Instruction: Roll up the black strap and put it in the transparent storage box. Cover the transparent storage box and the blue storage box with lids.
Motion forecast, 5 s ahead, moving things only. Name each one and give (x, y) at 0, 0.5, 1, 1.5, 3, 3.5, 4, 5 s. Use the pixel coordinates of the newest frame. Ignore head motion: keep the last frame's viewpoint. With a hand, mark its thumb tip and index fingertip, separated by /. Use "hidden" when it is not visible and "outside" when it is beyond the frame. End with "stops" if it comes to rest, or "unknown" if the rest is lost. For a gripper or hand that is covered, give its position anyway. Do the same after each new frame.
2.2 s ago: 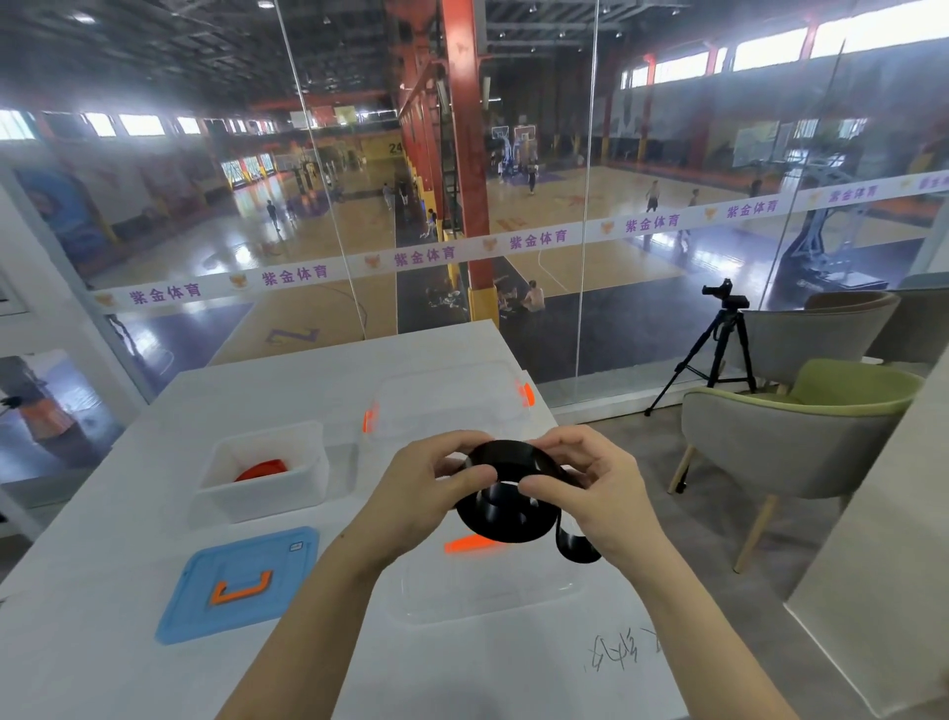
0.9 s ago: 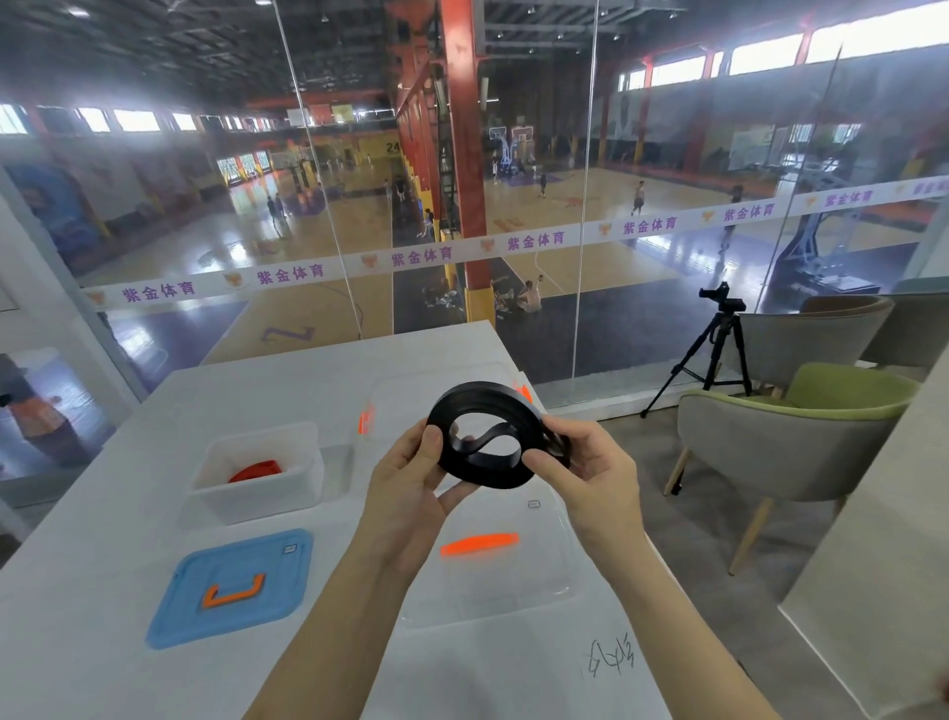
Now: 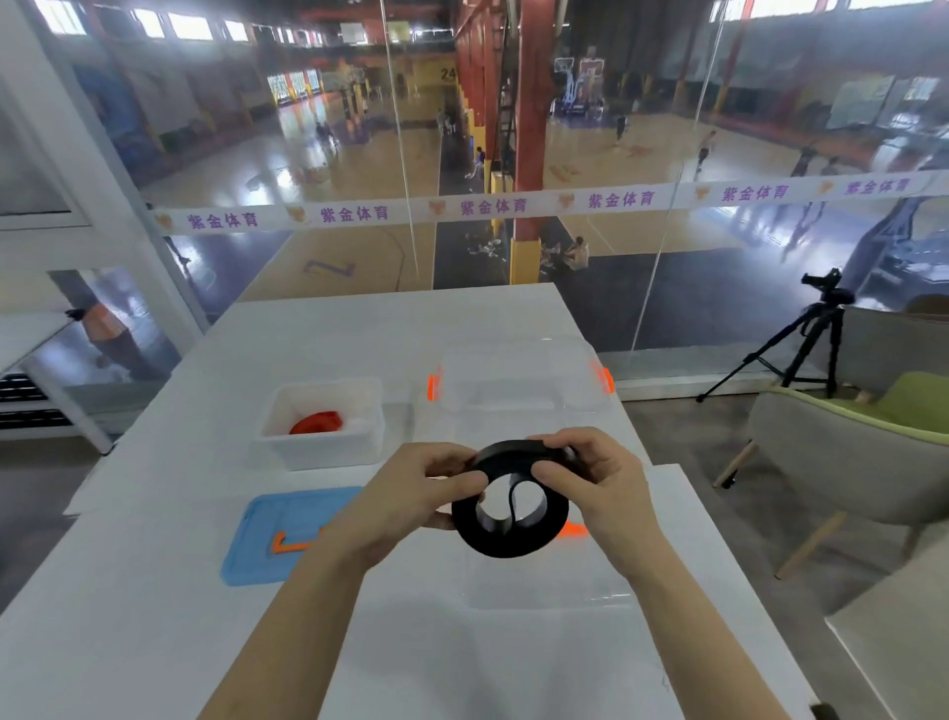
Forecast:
black rolled strap: (510, 499) (453, 430) (481, 392) (491, 357) (470, 405) stops
left hand: (482, 475)/(492, 469) (426, 421)/(436, 420) (456, 378)/(464, 387) (468, 348)/(475, 359) (433, 395)/(428, 358) (440, 388)/(430, 358) (452, 386)/(446, 363) (470, 543)/(455, 529)
right hand: (540, 470)/(547, 449) (499, 401)/(487, 381) (512, 369)/(511, 357) (505, 355)/(506, 332) (487, 402)/(484, 400) (484, 403)/(492, 398) (502, 377)/(502, 374) (604, 541)/(618, 528)

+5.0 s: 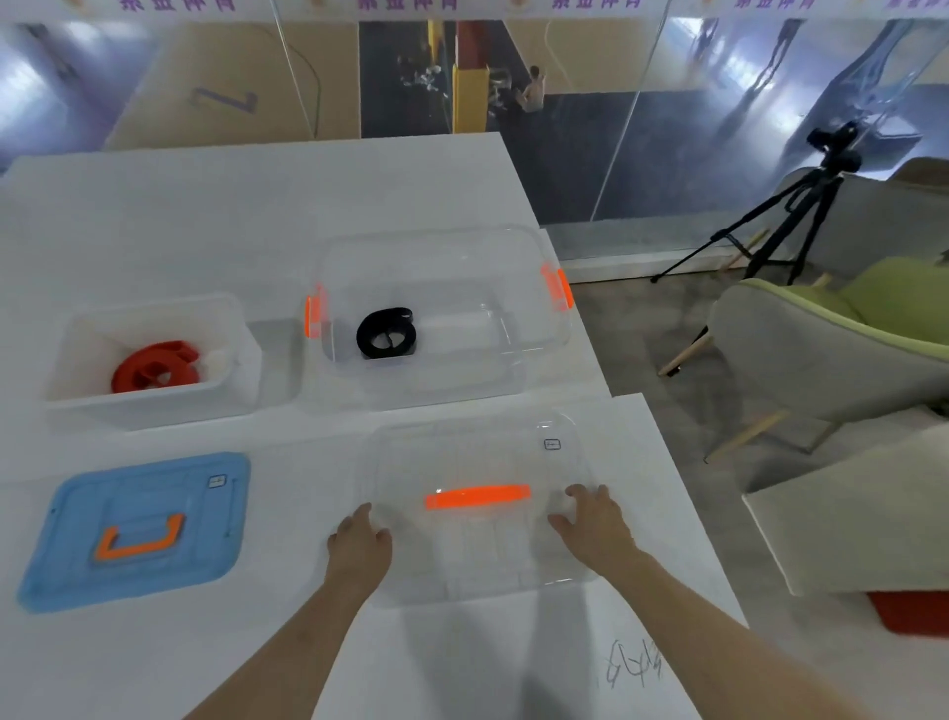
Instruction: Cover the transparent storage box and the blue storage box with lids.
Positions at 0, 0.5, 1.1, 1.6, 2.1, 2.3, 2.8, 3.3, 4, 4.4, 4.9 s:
transparent lid with orange handle: (477, 500) (581, 506) (626, 502) (573, 512) (514, 517) (515, 494) (461, 325) (433, 296) stops
left hand: (380, 530)/(362, 507) (427, 544)/(387, 509) (455, 561)/(447, 522) (457, 566)/(440, 525) (434, 535)/(398, 504) (423, 525)/(385, 486) (338, 345)/(308, 316) (350, 332)/(322, 288) (384, 330)/(337, 295) (388, 331)/(354, 307) (379, 362)/(354, 327)
right hand: (551, 516)/(569, 493) (524, 526)/(535, 507) (540, 554)/(541, 518) (632, 504)/(657, 470) (600, 523)/(620, 498) (613, 509)/(634, 481) (576, 338)/(581, 322) (526, 315)/(527, 296) (524, 317)/(530, 292) (521, 318)/(530, 292) (483, 334)/(489, 311)

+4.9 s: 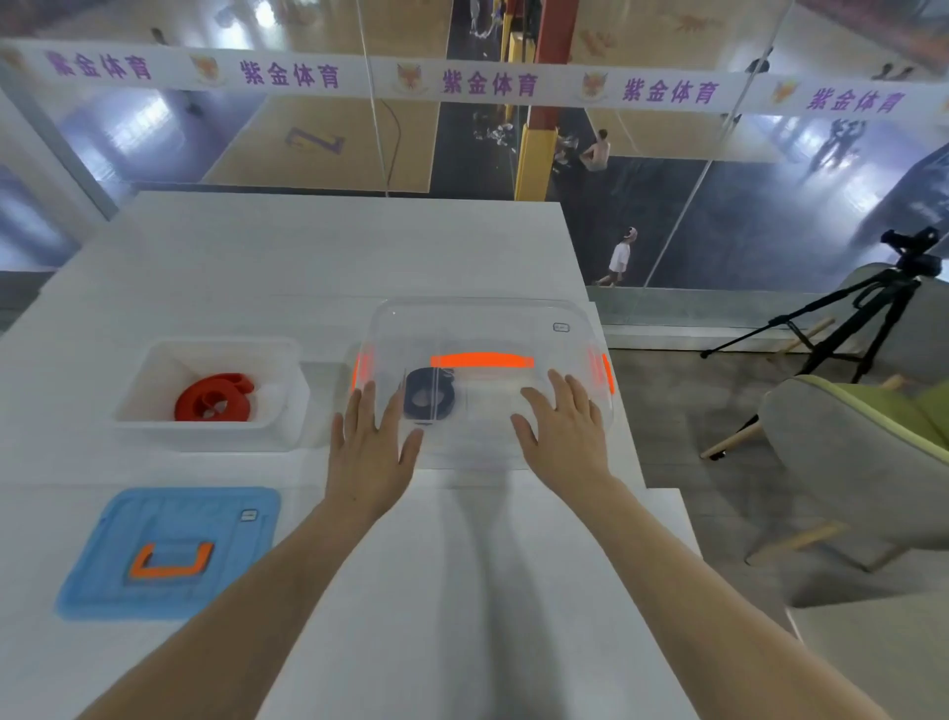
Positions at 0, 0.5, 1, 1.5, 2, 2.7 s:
blue lid with orange handle: (172, 552) (172, 552) (160, 556) (143, 530) (170, 382) (204, 383)
left hand: (415, 431)/(396, 393) (183, 547)/(170, 512) (90, 561)/(89, 534) (65, 545)/(57, 509) (93, 392)/(96, 369) (158, 414)/(159, 380)
right hand: (518, 417)/(528, 392) (278, 537)/(288, 507) (199, 567)/(231, 530) (188, 552)/(216, 520) (215, 408)/(232, 380) (228, 410)/(257, 387)

